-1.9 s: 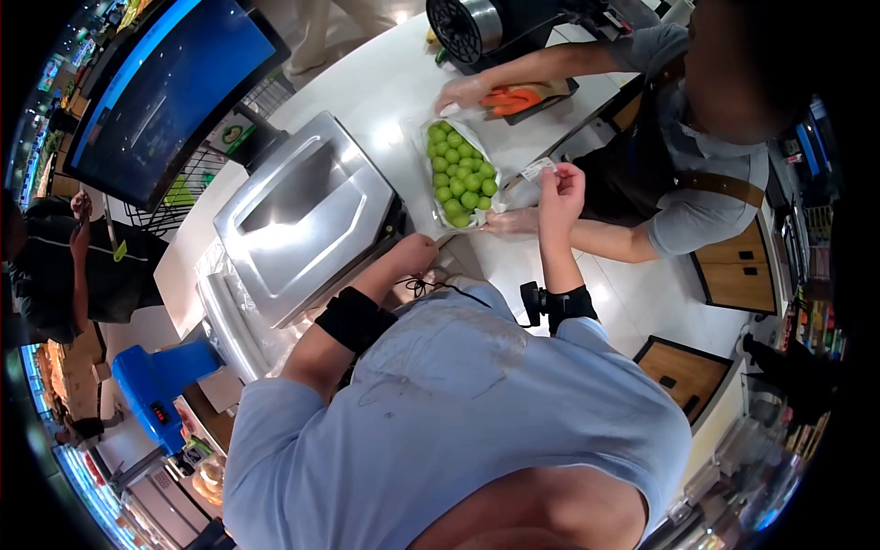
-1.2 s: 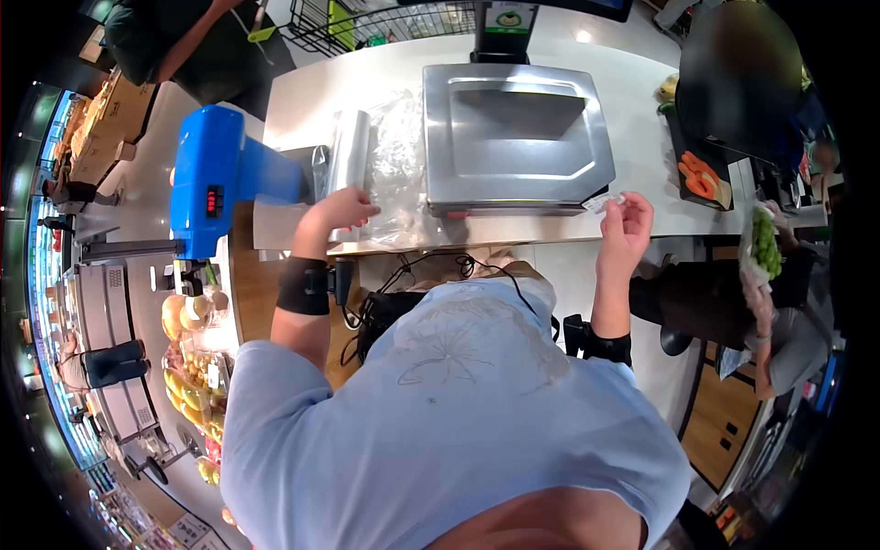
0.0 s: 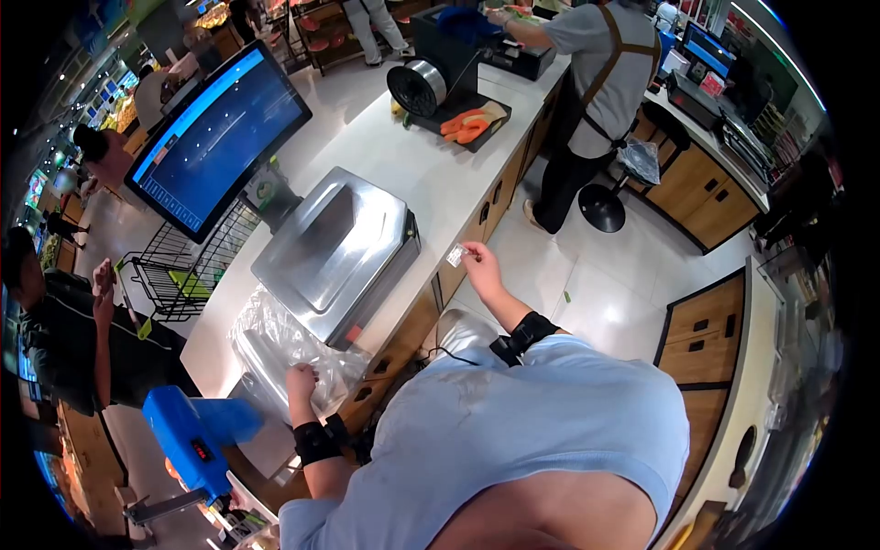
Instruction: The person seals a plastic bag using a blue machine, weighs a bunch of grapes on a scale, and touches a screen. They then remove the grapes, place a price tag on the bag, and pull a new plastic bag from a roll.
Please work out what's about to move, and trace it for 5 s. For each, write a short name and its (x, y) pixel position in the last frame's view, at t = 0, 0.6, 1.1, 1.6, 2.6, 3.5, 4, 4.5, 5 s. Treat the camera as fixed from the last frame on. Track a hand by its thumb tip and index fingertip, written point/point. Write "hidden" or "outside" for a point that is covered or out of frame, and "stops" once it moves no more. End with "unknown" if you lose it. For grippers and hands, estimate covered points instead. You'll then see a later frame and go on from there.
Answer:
small white price label: (457, 256) (468, 249) (467, 247) (438, 230) (408, 247) (255, 276) (279, 231) (341, 186) (454, 129)
clear plastic bag: (282, 351) (283, 349) (271, 346) (220, 363) (244, 364) (279, 347) (327, 352) (354, 323) (431, 270)
left hand: (308, 360)/(313, 364) (254, 362)/(267, 371) (234, 358)/(250, 365) (215, 363)/(228, 356) (211, 353)/(214, 360) (267, 336)/(254, 343) (297, 360)/(301, 364) (343, 311)/(326, 297) (411, 243)/(404, 224)
right hand: (463, 252)/(460, 243) (475, 246)/(474, 239) (469, 248)/(473, 235) (430, 246)/(442, 222) (415, 242)/(414, 231) (282, 322)/(259, 275) (307, 263)/(279, 233) (351, 260)/(345, 200) (449, 199)/(463, 138)

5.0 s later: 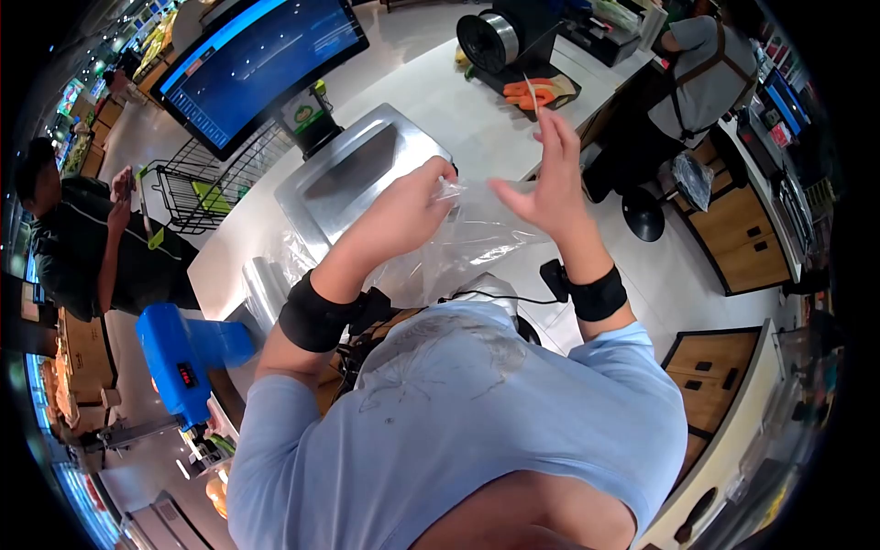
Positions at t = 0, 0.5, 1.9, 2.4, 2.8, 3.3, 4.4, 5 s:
small white price label: (531, 94) (625, 120) (614, 201) (524, 210) (442, 199) (442, 188) (473, 180) (539, 212)
clear plastic bag: (467, 241) (546, 167) (535, 248) (379, 199) (182, 300) (263, 305) (292, 301) (306, 281)
left hand: (452, 206)/(449, 183) (482, 192)/(483, 169) (487, 233)/(475, 236) (252, 205)/(253, 182) (141, 363)/(134, 350) (287, 345)/(292, 338) (324, 290)/(293, 259) (315, 288)/(292, 256)
right hand: (505, 168)/(539, 106) (614, 167)/(630, 120) (593, 228)/(615, 204) (492, 225)/(529, 215) (445, 223)/(448, 199) (448, 206)/(446, 185) (476, 191)/(479, 173) (551, 204)/(552, 201)

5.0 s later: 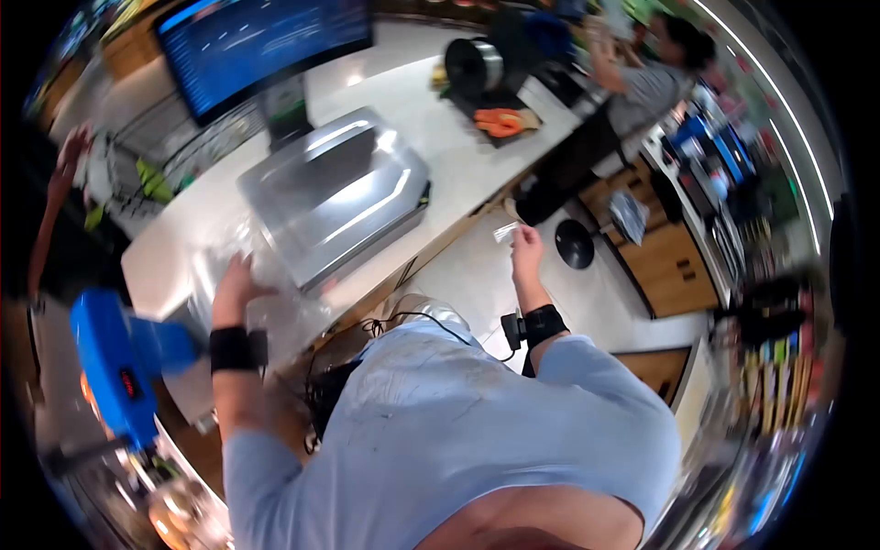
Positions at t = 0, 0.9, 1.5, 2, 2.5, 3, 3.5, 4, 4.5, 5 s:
small white price label: (505, 232) (530, 237) (559, 262) (565, 244) (582, 187) (599, 148) (623, 119) (626, 58) (601, 59) (606, 58)
clear plastic bag: (261, 282) (244, 300) stops
left hand: (271, 291)/(247, 252) (450, 182)/(446, 175) (545, 176)/(539, 172) (554, 174)/(545, 171) (561, 169)/(552, 165) (547, 161)/(541, 158) (559, 162)/(554, 161) (589, 138)/(579, 136) (588, 129)/(576, 129) (587, 124)/(575, 124)
right hand: (517, 226)/(517, 223) (532, 234)/(530, 236) (561, 261)/(559, 262) (564, 245)/(564, 245) (578, 195)/(576, 192) (595, 157)/(594, 155) (622, 125)/(621, 123) (619, 56)/(621, 57) (592, 59)/(596, 59) (595, 60)/(606, 59)

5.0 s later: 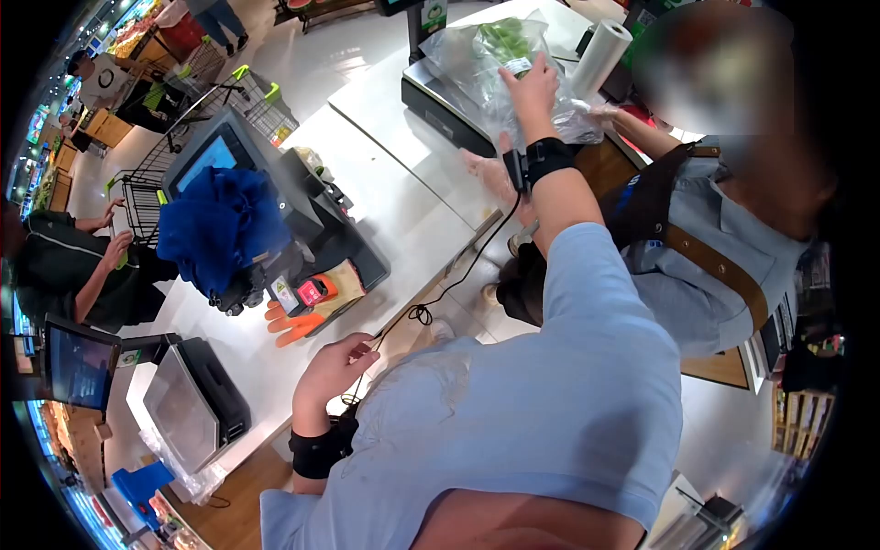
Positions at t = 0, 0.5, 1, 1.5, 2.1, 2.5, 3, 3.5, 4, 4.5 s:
small white price label: (517, 66) (516, 71) (527, 98) hidden hidden hidden hidden hidden hidden hidden
left hand: (377, 354)/(369, 338) (379, 355)/(374, 340) (383, 397)/(376, 377) (364, 494)/(357, 476) (356, 528)/(350, 515) (333, 526)/(329, 514) (303, 502)/(311, 497) (287, 487)/(288, 479) (273, 493)/(281, 488) (261, 485)/(271, 481)
right hand: (508, 68)/(539, 54) (509, 74)/(536, 63) (418, 269)/(421, 259) (365, 422)/(366, 422) (333, 481)/(334, 477) (308, 476)/(309, 471) (301, 470)/(310, 462) (285, 477)/(286, 471) (277, 474)/(276, 479) (270, 462)/(268, 467)

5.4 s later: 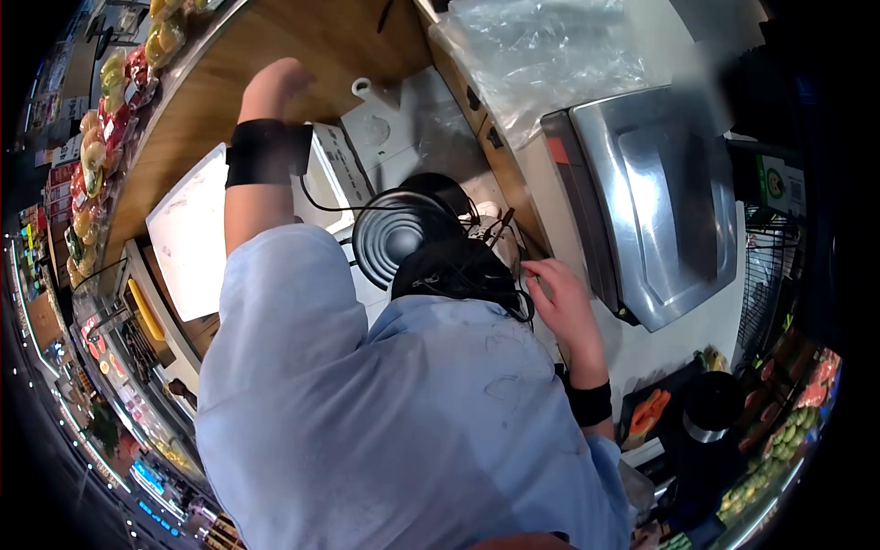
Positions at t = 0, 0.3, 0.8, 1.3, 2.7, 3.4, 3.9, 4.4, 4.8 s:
left hand: (309, 72)/(297, 82) outside outside (399, 114)/(395, 116) (424, 145)/(420, 145) (433, 140)/(432, 142) (431, 116)/(422, 119) (408, 219)/(389, 186) (399, 212)/(378, 190)
right hand: (535, 277)/(531, 263) (552, 301)/(551, 286) (529, 317)/(523, 301) (512, 227)/(513, 222) (516, 196)/(525, 201) (527, 192)/(534, 202) (511, 187)/(514, 185) (515, 191)/(517, 194) (490, 189)/(492, 193)

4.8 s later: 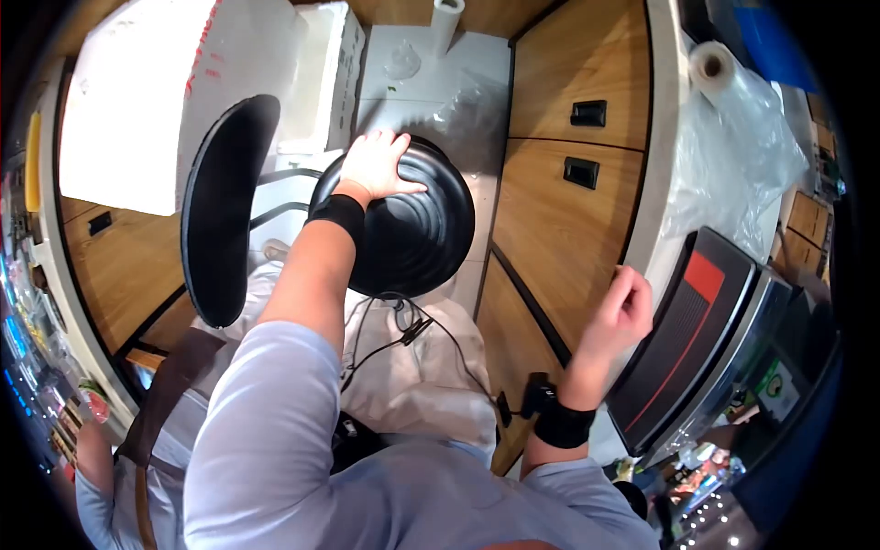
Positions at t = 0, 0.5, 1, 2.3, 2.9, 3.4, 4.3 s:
clear plastic bag: (467, 107) (467, 107) (474, 86) outside (435, 100) outside (711, 276)
left hand: (418, 184)/(405, 137) (418, 169)/(404, 130) (412, 168)/(403, 134) (353, 172)/(336, 154) (178, 55)/(219, 51) unknown
right hand: (623, 265)/(618, 270) (480, 125)/(472, 122) (450, 117)/(452, 118) (438, 54)/(409, 26) (756, 277)/(763, 241) (698, 306)/(691, 159) unknown

